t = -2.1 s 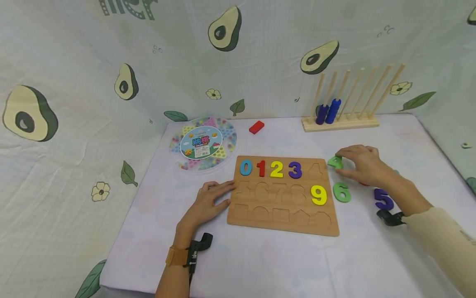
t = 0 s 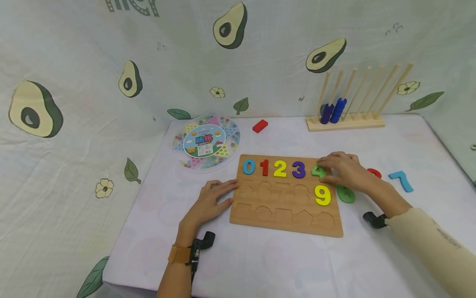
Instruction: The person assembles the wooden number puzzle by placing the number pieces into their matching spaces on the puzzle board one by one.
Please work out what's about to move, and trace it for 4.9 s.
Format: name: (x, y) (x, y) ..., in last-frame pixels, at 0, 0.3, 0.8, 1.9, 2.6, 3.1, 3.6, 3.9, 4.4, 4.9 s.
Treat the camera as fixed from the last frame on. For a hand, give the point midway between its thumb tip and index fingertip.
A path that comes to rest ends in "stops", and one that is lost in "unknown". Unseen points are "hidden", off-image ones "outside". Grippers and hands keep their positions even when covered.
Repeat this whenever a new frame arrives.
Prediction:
purple number 5 piece: (390, 202) (390, 202) (390, 202) (390, 202) (390, 202) (392, 201) (390, 199) (382, 197) (371, 193) (362, 190)
right hand: (322, 174) (323, 175) (324, 175) (363, 186) (386, 199) (394, 204) (391, 203) (385, 200) (376, 197) (366, 194)

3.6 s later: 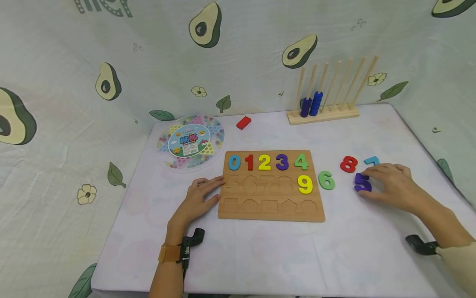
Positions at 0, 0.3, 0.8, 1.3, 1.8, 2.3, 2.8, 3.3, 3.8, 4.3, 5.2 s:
purple number 5 piece: (363, 182) (356, 181) (348, 178) (339, 176) (329, 173) (320, 173) (313, 174) (304, 176) (296, 176) (286, 177) (266, 178)
right hand: (366, 187) (361, 184) (352, 182) (343, 180) (333, 177) (323, 177) (315, 178) (307, 181) (298, 181) (287, 180) (266, 181)

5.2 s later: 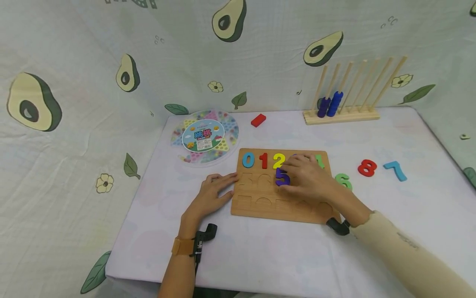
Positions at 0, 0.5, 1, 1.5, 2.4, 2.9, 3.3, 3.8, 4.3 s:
purple number 5 piece: (283, 177) (271, 177) (258, 178) (249, 182) stops
right hand: (282, 181) (270, 180) (255, 179) (247, 184) (255, 181) (273, 181) (285, 182) (300, 184) (317, 179)

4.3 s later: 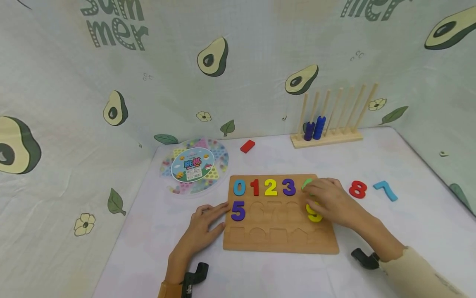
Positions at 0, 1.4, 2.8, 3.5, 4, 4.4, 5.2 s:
green number 6 piece: hidden (337, 207) (339, 204) (333, 200) (328, 200) (318, 202) (305, 206)
right hand: (307, 201) (343, 202) (343, 209) (338, 205) (331, 205) (322, 208) (308, 211)

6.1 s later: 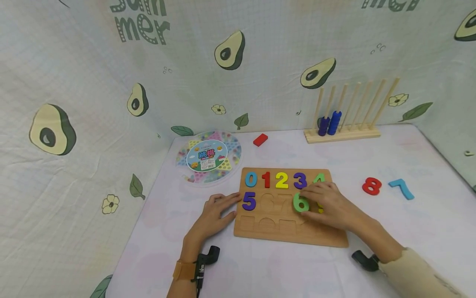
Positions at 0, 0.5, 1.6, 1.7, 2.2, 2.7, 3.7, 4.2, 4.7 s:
green number 6 piece: (301, 203) (295, 205) (279, 203) (277, 202) (271, 201) stops
right hand: (303, 208) (297, 210) (281, 207) (279, 207) (272, 206) (268, 206) (285, 202) (311, 196) (338, 191)

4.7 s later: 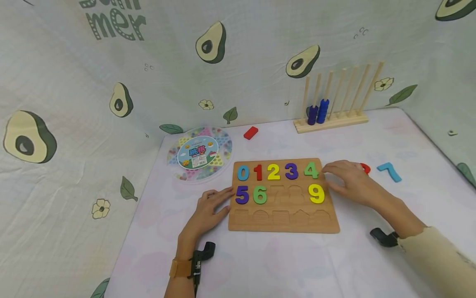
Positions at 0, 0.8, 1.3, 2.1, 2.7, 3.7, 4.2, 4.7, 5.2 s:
light blue number 7 piece: (390, 171) (390, 171) (390, 171) (391, 171) (385, 171) (365, 174) (356, 176) (352, 177) (341, 177)
right hand: (328, 180) (360, 176) (375, 172) (397, 176) (388, 176) (369, 180) (360, 182) (355, 184) (345, 184)

